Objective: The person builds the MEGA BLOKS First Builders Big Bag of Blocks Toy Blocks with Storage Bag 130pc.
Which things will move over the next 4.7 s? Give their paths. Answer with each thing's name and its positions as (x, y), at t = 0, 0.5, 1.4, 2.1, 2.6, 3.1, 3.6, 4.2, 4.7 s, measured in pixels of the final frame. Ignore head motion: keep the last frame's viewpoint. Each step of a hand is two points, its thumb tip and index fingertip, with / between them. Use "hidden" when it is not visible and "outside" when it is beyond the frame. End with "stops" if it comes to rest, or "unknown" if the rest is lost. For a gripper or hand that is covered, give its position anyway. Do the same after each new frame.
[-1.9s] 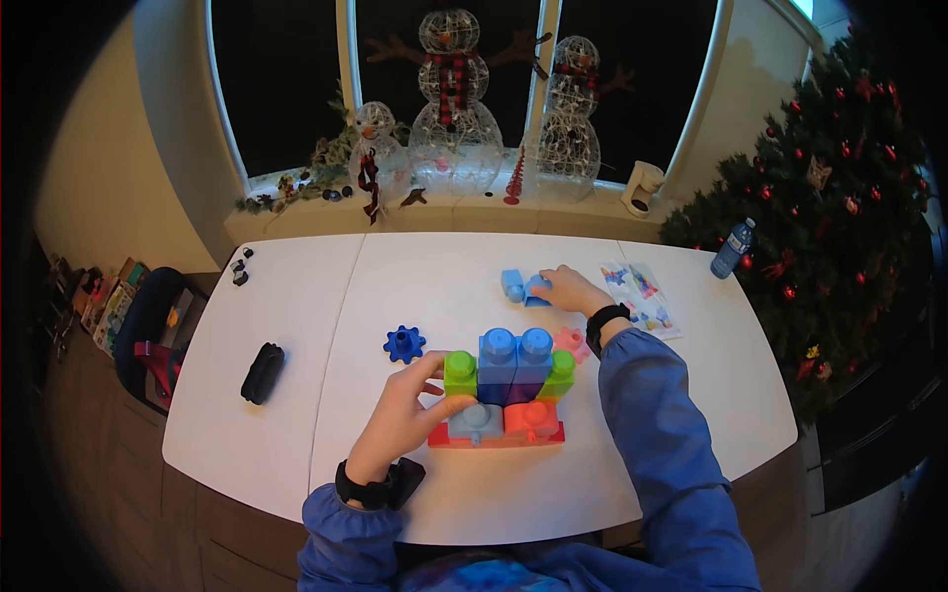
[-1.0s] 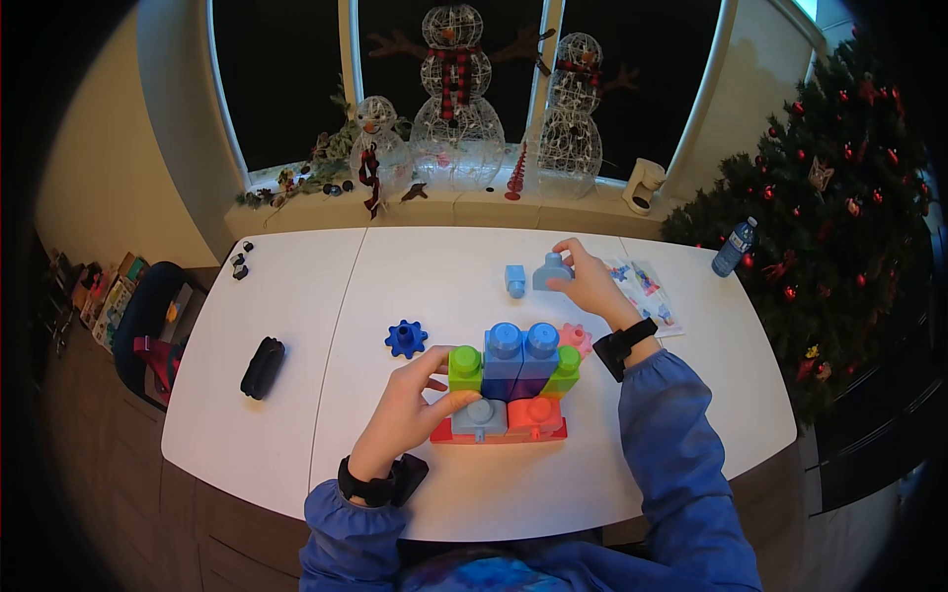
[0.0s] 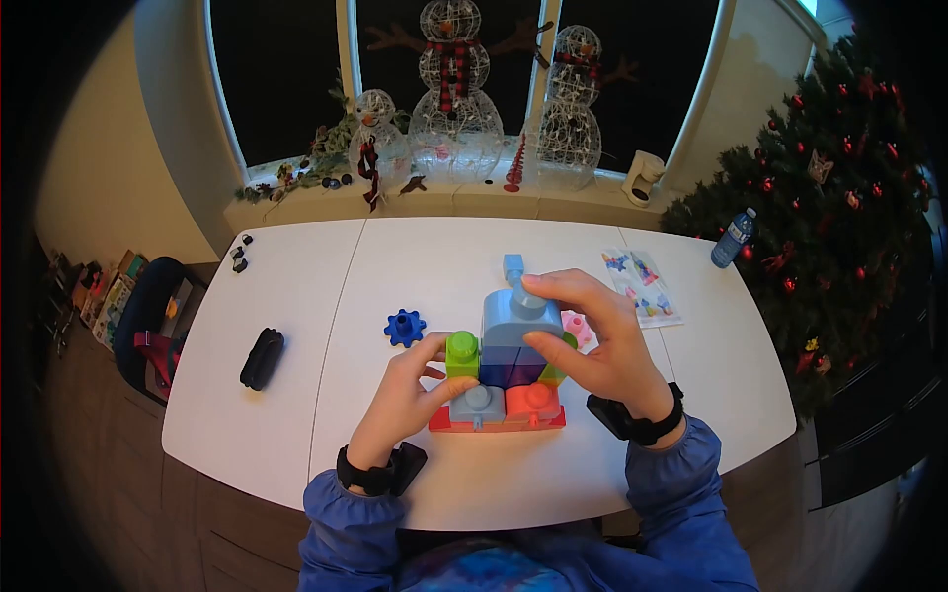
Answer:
small light blue square block: (514, 268) (514, 268) (537, 246) (532, 270) (534, 268) (530, 253) stops
dark blue gear piece: (404, 327) (404, 327) (404, 327) (404, 327) (404, 327) (404, 327) (406, 328) (392, 318) (466, 423)
left hand: (475, 383)/(465, 344) (475, 383)/(464, 349) (475, 384)/(462, 349) (473, 382)/(463, 346) (474, 388)/(460, 337) (477, 409)/(452, 332) (407, 328)/(397, 308) (398, 340)/(382, 317) (469, 449)/(456, 395)
right hand: (531, 338)/(526, 284) (517, 259)/(513, 228) (538, 264)/(542, 219) (537, 303)/(517, 240) (545, 319)/(535, 234) (563, 353)/(560, 323) (554, 350)/(558, 312) stops

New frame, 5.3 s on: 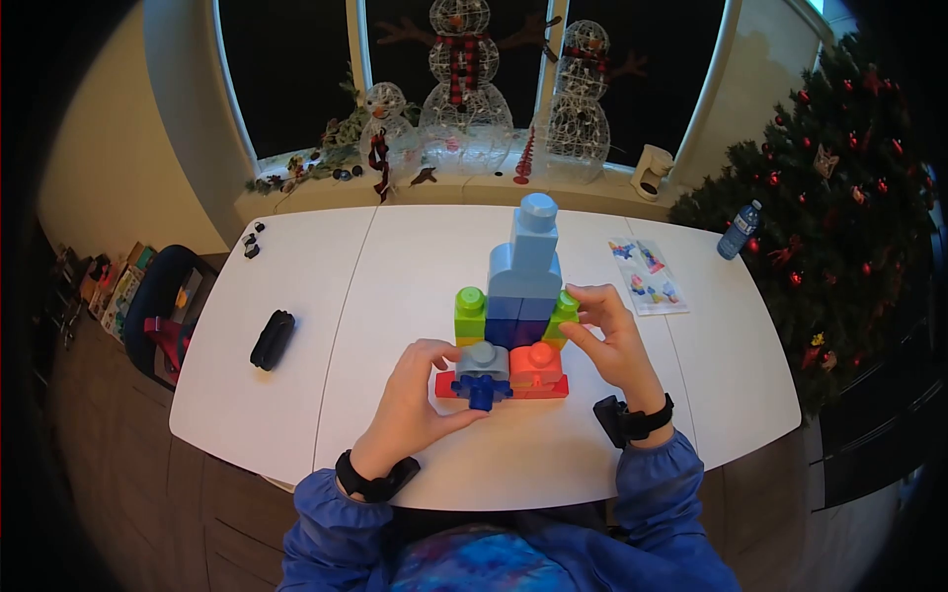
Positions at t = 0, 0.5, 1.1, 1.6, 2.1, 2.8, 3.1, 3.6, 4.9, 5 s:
pink gear piece: hidden hidden (585, 309) (577, 376) (531, 388) (534, 387) (532, 380) (535, 376) (539, 356) (539, 356)
left hand: (478, 416)/(457, 348) (485, 410)/(457, 295) (489, 342)/(496, 297) (498, 348)/(510, 315) (497, 347)/(510, 317) (497, 346)/(510, 315) (498, 345)/(510, 313) (492, 335)/(494, 292) (168, 409)/(156, 368) (135, 452)/(121, 414)
right hand: (561, 328)/(565, 291) (560, 328)/(564, 290) (580, 315)/(584, 300) (579, 394)/(595, 377) (536, 408)/(551, 404) (537, 407)/(551, 406) (535, 400)/(548, 399) (552, 383)/(570, 355) (816, 394)/(816, 365) (843, 424)/(847, 397)

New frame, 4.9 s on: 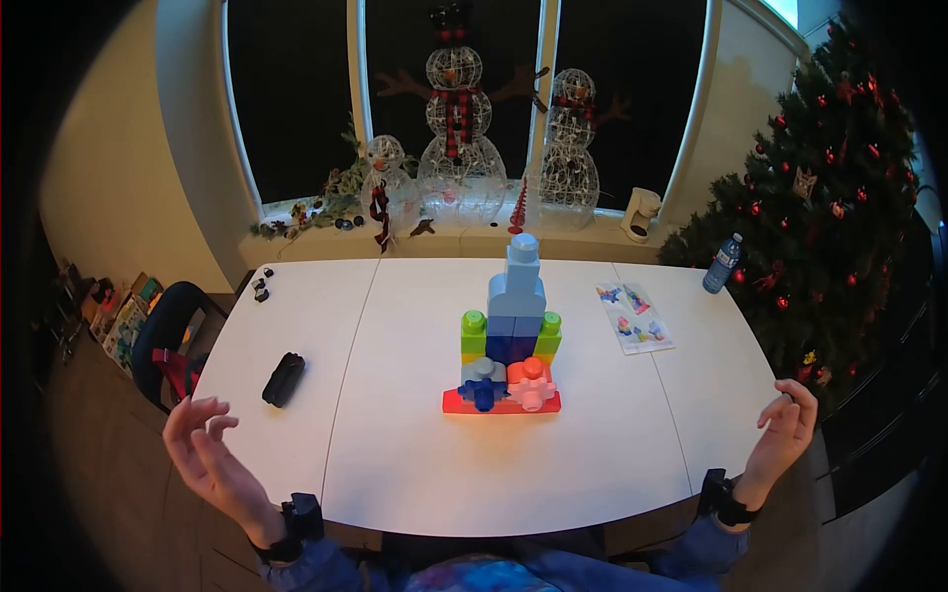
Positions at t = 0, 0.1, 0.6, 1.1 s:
left hand: (199, 428)/(187, 392) (159, 465)/(146, 430) (132, 507)/(108, 484) (132, 503)/(109, 480)
right hand: (791, 405)/(790, 379) (825, 429)/(828, 404) (841, 447)/(847, 425) (835, 443)/(839, 421)

